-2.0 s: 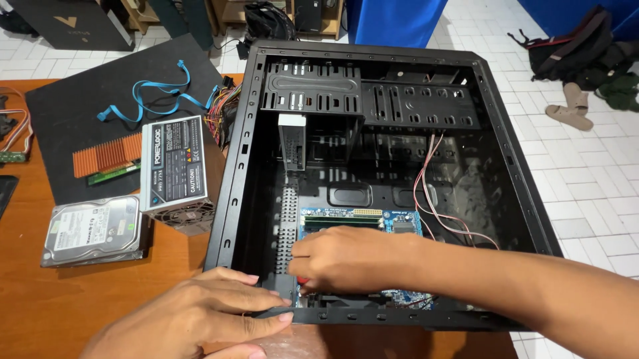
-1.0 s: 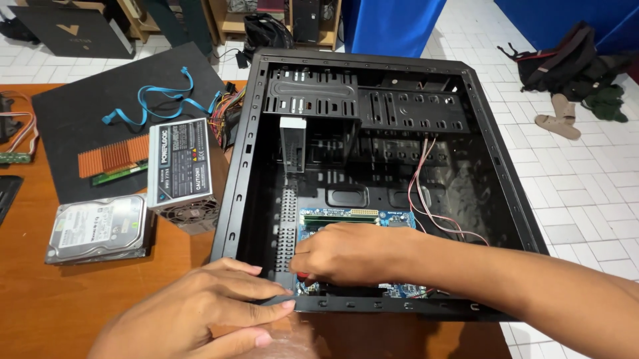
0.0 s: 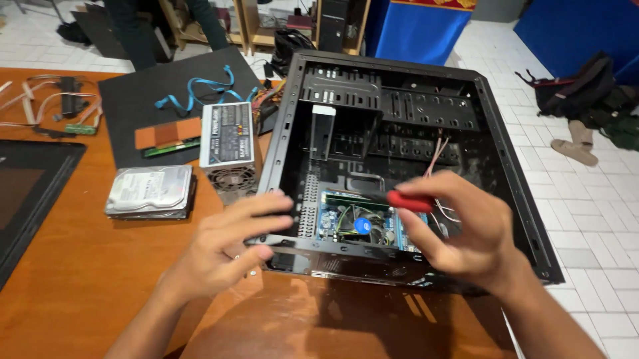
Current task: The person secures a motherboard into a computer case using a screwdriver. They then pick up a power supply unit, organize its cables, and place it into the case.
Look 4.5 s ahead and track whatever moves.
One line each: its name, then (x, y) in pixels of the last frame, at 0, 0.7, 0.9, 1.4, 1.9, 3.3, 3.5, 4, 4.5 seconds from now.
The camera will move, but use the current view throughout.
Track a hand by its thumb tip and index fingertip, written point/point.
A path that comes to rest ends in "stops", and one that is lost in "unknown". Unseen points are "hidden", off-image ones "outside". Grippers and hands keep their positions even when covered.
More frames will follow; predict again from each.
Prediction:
red-handled screwdriver: (407, 201) (334, 315) (333, 307) (334, 309) (527, 311) (516, 295) (533, 297) (534, 292) (452, 304)
left hand: (272, 248)/(289, 222) (235, 291)/(238, 259) (237, 288)/(234, 268) (246, 278)/(249, 272) (279, 251)/(294, 216) (291, 250)/(296, 249) (291, 251)/(296, 248) (291, 261)/(294, 245) (286, 263)/(292, 245)
right hand: (403, 213)/(404, 191) (335, 326)/(335, 311) (334, 318)/(336, 301) (336, 319)/(336, 303) (498, 312)/(490, 302) (490, 283)/(483, 250) (497, 280)/(497, 252) (507, 262)/(502, 255) unknown

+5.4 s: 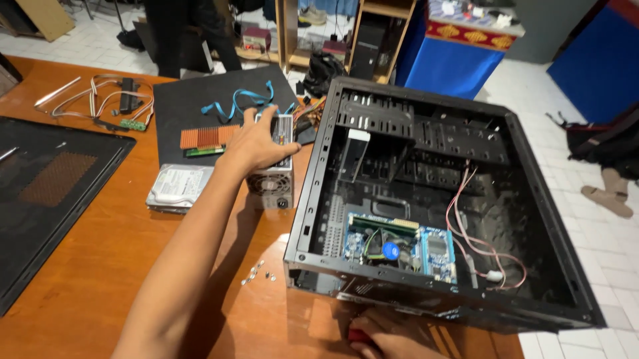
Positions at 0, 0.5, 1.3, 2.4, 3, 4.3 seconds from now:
grey power supply unit with cables: (270, 160) (263, 147) (236, 64) (300, 112) (303, 132) (305, 135)
left hand: (300, 144)/(273, 106) (274, 132)/(248, 96) (231, 62)/outside (295, 121)/(327, 8) (308, 139)/(349, 46) (310, 139)/(354, 44)
right hand: (355, 343)/(355, 333) (357, 345)/(353, 330) (451, 276)/(439, 286) (462, 121)/(458, 103) (455, 158)/(448, 135) (456, 172)/(454, 177)

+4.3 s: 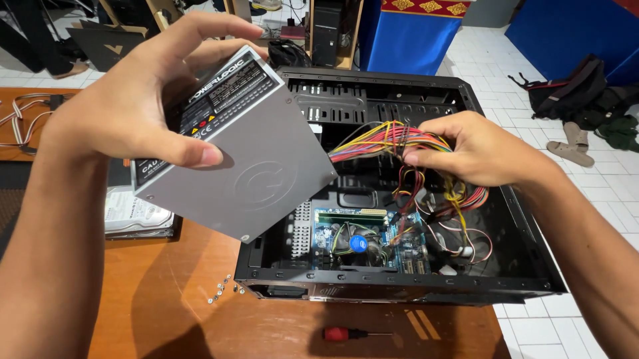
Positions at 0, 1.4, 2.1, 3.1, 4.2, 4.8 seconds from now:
grey power supply unit with cables: (237, 146) (226, 159) (229, 164) stops
left hand: (219, 160)/(253, 41) (219, 165)/(251, 56) (226, 164)/(261, 59) (226, 173)/(273, 67) (237, 170)/(279, 75) (241, 170)/(282, 77)
right hand: (408, 161)/(407, 166) (372, 208)/(383, 199) (386, 187)/(401, 193) (398, 157)/(399, 155) (380, 165)/(370, 153) (374, 193)/(368, 183)

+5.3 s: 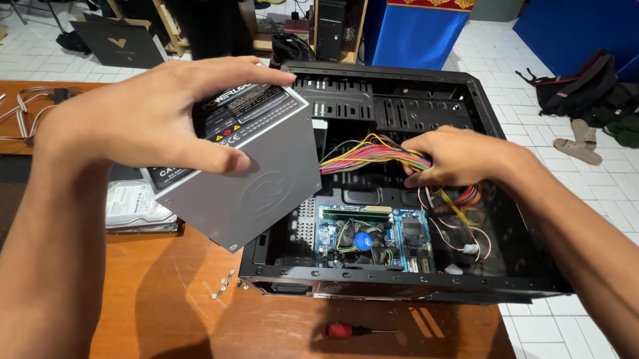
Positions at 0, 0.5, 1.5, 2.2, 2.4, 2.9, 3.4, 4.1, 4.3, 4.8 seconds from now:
grey power supply unit with cables: (237, 162) (235, 162) (300, 154) (331, 147) (332, 156) (324, 189) (317, 197) (309, 196) (302, 193) (298, 191)
left hand: (240, 165)/(288, 84) (237, 165)/(284, 78) (330, 148)/(341, 41) (332, 107)/(334, 35) (329, 142)/(335, 73) (328, 185)/(335, 141) (321, 191)/(328, 158) (330, 195)/(329, 163) (289, 228)/(302, 196) (282, 285)/(272, 211)
right hand: (408, 185)/(425, 172) (427, 149)/(427, 142) (349, 121)/(338, 115) (354, 108)/(351, 92) (341, 148)/(353, 109) (329, 183)/(333, 146) (321, 189)/(308, 153) (313, 186)/(308, 160) (305, 181)/(300, 162) (293, 217)/(289, 139)

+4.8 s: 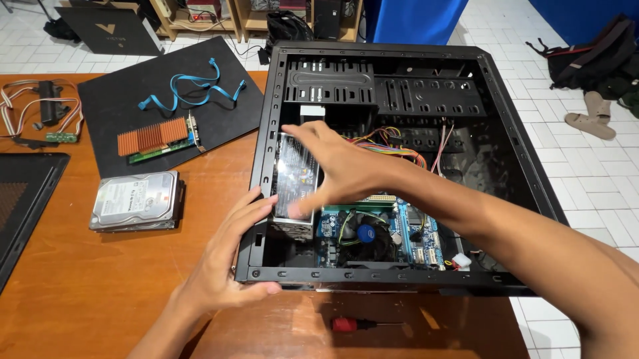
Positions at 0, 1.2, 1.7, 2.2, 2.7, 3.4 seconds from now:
grey power supply unit with cables: (297, 184) (293, 192) (291, 206) (295, 212) (293, 220) (293, 222)
left hand: (282, 287)/(269, 208) (279, 289)/(263, 211) (278, 290)/(264, 213) (279, 288)/(265, 218) (288, 282)/(262, 235) (290, 289)/(262, 242)
right hand: (291, 214)/(286, 128) (300, 242)/(302, 179) (304, 260)/(303, 193) (285, 203)/(289, 162) (285, 193)/(293, 191) (286, 198)/(290, 195)

